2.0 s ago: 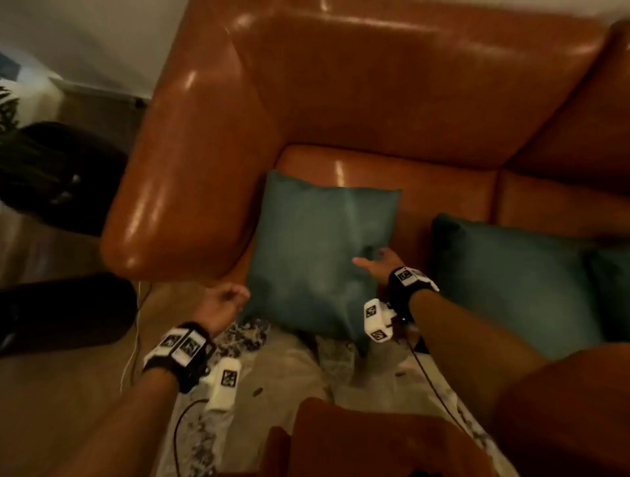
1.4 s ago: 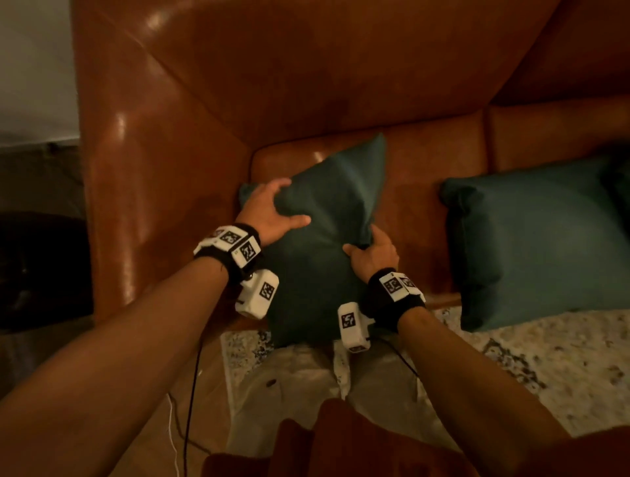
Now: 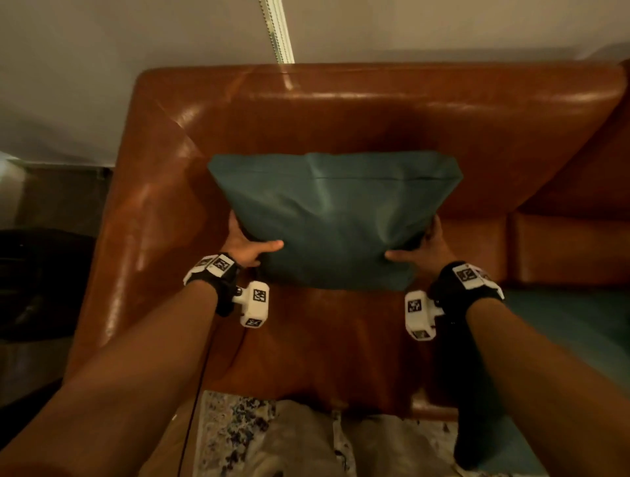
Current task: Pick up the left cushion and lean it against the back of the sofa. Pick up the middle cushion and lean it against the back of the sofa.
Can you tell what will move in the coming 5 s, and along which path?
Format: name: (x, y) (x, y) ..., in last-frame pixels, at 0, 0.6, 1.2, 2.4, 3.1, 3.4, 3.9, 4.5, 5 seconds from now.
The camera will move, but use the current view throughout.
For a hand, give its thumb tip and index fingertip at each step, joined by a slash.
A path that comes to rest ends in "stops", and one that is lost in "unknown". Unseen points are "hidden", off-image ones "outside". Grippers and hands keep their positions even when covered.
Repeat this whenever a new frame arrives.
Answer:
teal square cushion: (335, 216) (337, 211) (336, 204) (311, 209) stops
teal square cushion: (567, 387) (567, 387) (567, 387) (567, 387) (564, 381) (577, 377) (621, 326) outside outside
left hand: (281, 241)/(241, 206) (283, 231)/(259, 211) (291, 227)/(260, 210) (421, 377)/(411, 364) (539, 367)/(469, 343) (576, 379)/(513, 347) (569, 353)/(525, 304) (609, 367)/(513, 278) outside
right hand: (382, 247)/(432, 210) (375, 244)/(409, 214) (380, 241)/(414, 203) (588, 428)/(592, 418) outside outside outside outside outside

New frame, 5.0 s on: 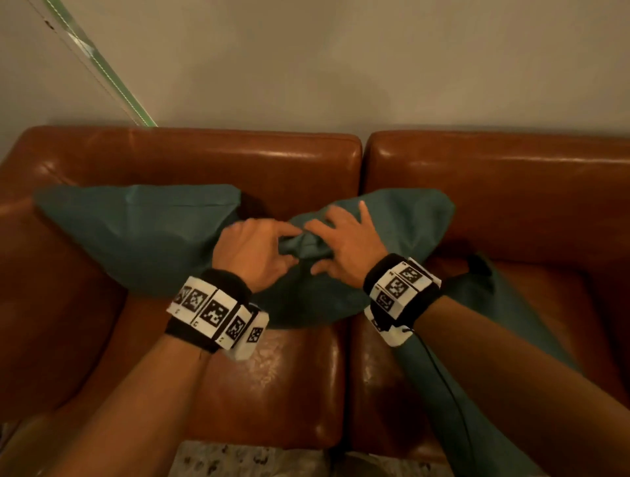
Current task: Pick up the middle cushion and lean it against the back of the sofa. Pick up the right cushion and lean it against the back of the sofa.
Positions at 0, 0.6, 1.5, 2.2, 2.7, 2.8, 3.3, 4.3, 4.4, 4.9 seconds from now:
teal square cushion: (340, 258) (345, 223) (346, 241) (342, 241) (335, 242) stops
teal square cushion: (487, 349) (487, 349) (487, 349) (487, 349) (487, 349) (487, 349) (594, 364) (615, 322) (623, 315) (544, 276)
left hand: (302, 254)/(307, 226) (255, 233)/(210, 228) (302, 268)/(267, 238) (302, 260)/(276, 239) (342, 283)/(323, 291) (388, 301)/(367, 315) (538, 321)/(514, 293) (536, 336)/(459, 292) (524, 321)/(470, 286) (510, 299)/(432, 269)
right hand: (312, 270)/(306, 223) (416, 212)/(420, 197) (394, 266)/(430, 234) (384, 256)/(418, 238) (423, 278)/(431, 266) (439, 291)/(442, 279) (547, 351)/(552, 273) outside outside (583, 318)/(584, 278)

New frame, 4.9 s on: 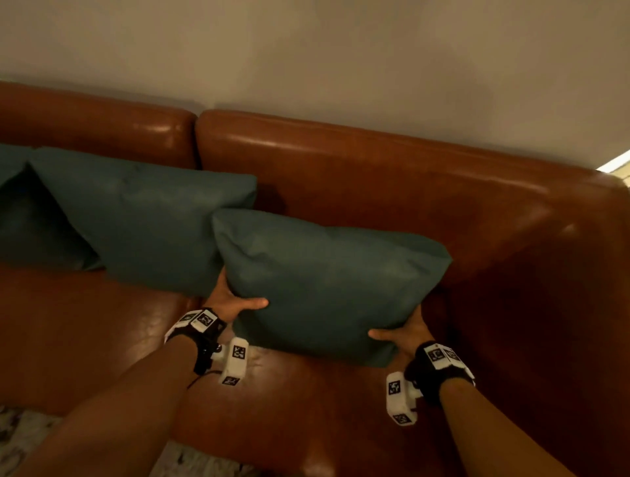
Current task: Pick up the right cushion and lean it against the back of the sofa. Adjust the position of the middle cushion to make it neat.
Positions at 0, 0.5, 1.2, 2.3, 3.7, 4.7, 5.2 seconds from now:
teal square cushion: (143, 218) (143, 218) (143, 218) (143, 218) (165, 222) (183, 225) (186, 224)
teal square cushion: (327, 285) (356, 258) (349, 258) (387, 270) (414, 279) stops
left hand: (271, 304)/(240, 264) (302, 269)/(273, 234) (299, 277)/(268, 231) (341, 294)/(313, 248) (96, 224)/(76, 204) (112, 216)/(103, 204) (118, 210)/(105, 202)
right hand: (368, 336)/(402, 294) (389, 305)/(416, 277) (388, 304)/(417, 270) (442, 312)/(462, 297) (182, 241)/(249, 221) (191, 235)/(240, 226) (199, 233)/(262, 226)

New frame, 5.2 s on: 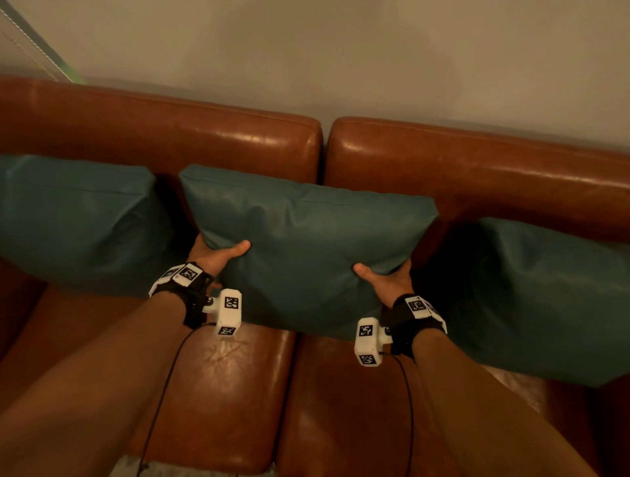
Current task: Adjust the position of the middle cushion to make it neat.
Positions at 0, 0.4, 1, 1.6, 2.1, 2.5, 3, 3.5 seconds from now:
teal square cushion: (84, 222) (84, 222) (84, 222) (102, 221) (113, 215) (119, 215) (108, 210) (104, 211)
left hand: (252, 240)/(218, 227) (250, 241)/(215, 232) (149, 292)/(134, 303) (9, 244)/outside (33, 235)/(6, 209) (36, 235)/(10, 209) (26, 229)/outside (21, 230)/(14, 211)
right hand: (352, 266)/(397, 250) (352, 267)/(395, 249) (231, 336)/(259, 326) (104, 268)/(173, 226) (93, 253)/(166, 228) (117, 254)/(166, 226) (84, 249)/(160, 230) (80, 249)/(162, 225)

